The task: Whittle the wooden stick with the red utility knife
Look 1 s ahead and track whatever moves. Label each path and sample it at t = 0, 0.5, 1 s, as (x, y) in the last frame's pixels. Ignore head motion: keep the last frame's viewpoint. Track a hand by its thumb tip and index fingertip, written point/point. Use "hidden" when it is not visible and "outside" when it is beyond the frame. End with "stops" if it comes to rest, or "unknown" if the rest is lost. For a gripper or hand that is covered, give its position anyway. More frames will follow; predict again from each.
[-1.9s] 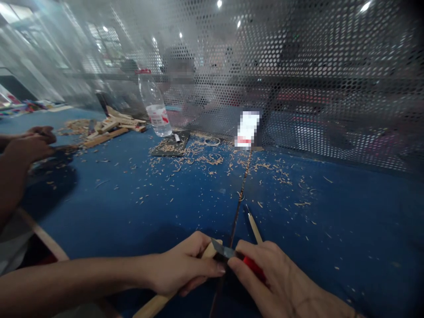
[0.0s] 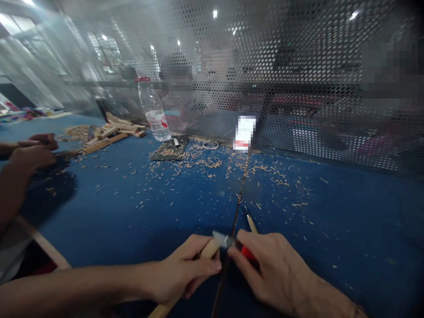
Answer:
red utility knife: (244, 251) (243, 271) (241, 266)
left hand: (227, 273)/(216, 276) (214, 278)/(211, 269) (227, 278)/(214, 271)
right hand: (236, 240)/(245, 256) (228, 265)/(233, 280) (229, 264)/(227, 274)

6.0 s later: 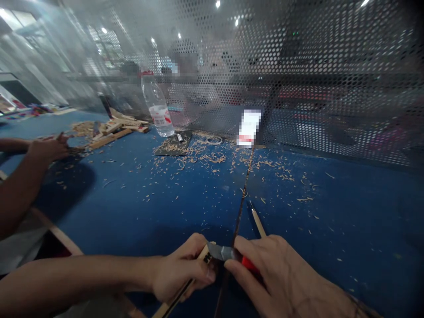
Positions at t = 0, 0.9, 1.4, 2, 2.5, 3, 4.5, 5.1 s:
wooden stick: (180, 288) (180, 282) (177, 282) (176, 283) (169, 279) (172, 281) (185, 267) (186, 264)
red utility knife: (245, 261) hidden hidden (242, 266) (246, 229) (242, 263) (248, 247) (244, 242)
left hand: (213, 280)/(198, 278) (222, 266)/(210, 261) (216, 265)/(201, 271) (209, 277)/(202, 277) (206, 268)/(191, 264) (210, 273)/(224, 266) (227, 226)/(223, 238) (228, 234)/(220, 244)

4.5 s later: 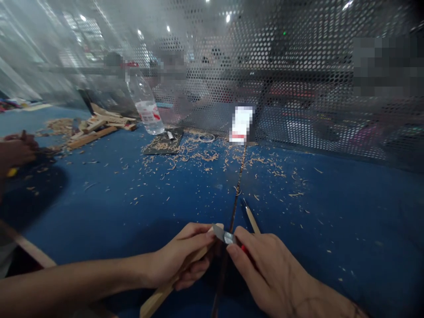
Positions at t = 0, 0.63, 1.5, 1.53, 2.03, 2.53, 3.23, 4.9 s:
wooden stick: (176, 276) (177, 273) (175, 281) (176, 283) (165, 281) (159, 281) (156, 287) (183, 265)
red utility knife: (242, 248) (239, 243) (252, 211) (252, 210) (251, 211) (251, 211) (252, 212) hidden
left hand: (221, 228)/(217, 240) (222, 237)/(214, 247) (221, 227)/(225, 245) (223, 231)/(226, 243) (211, 234)/(210, 245) (201, 224)/(198, 225) (206, 228)/(201, 227) (215, 258)/(220, 251)
right hand: (231, 242)/(232, 263) (227, 234)/(233, 254) (243, 209)/(250, 218) stops

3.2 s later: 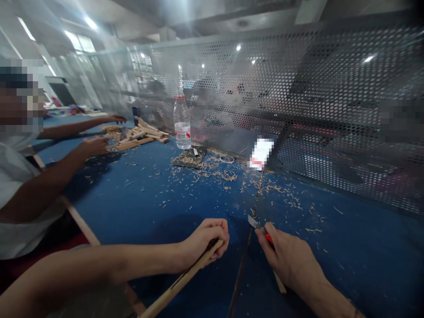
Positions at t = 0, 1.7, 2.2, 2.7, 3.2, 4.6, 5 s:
wooden stick: (183, 280) (207, 266) (215, 266) (205, 257) (204, 256) (193, 262) (194, 263)
red utility knife: (268, 237) hidden (264, 177) (271, 179) (273, 179) (250, 245) (248, 246)
left hand: (229, 238)/(223, 237) (237, 266)/(239, 263) (235, 264)/(239, 264) (237, 248)/(234, 258) (234, 241)/(231, 245) (237, 245)/(233, 249) (230, 248)/(230, 247)

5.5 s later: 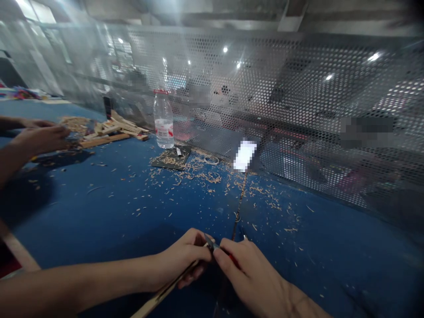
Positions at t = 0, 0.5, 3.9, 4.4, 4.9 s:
left hand: (211, 257)/(214, 249) (213, 253)/(210, 245) (227, 248)/(211, 246) (226, 249)/(210, 253) unknown

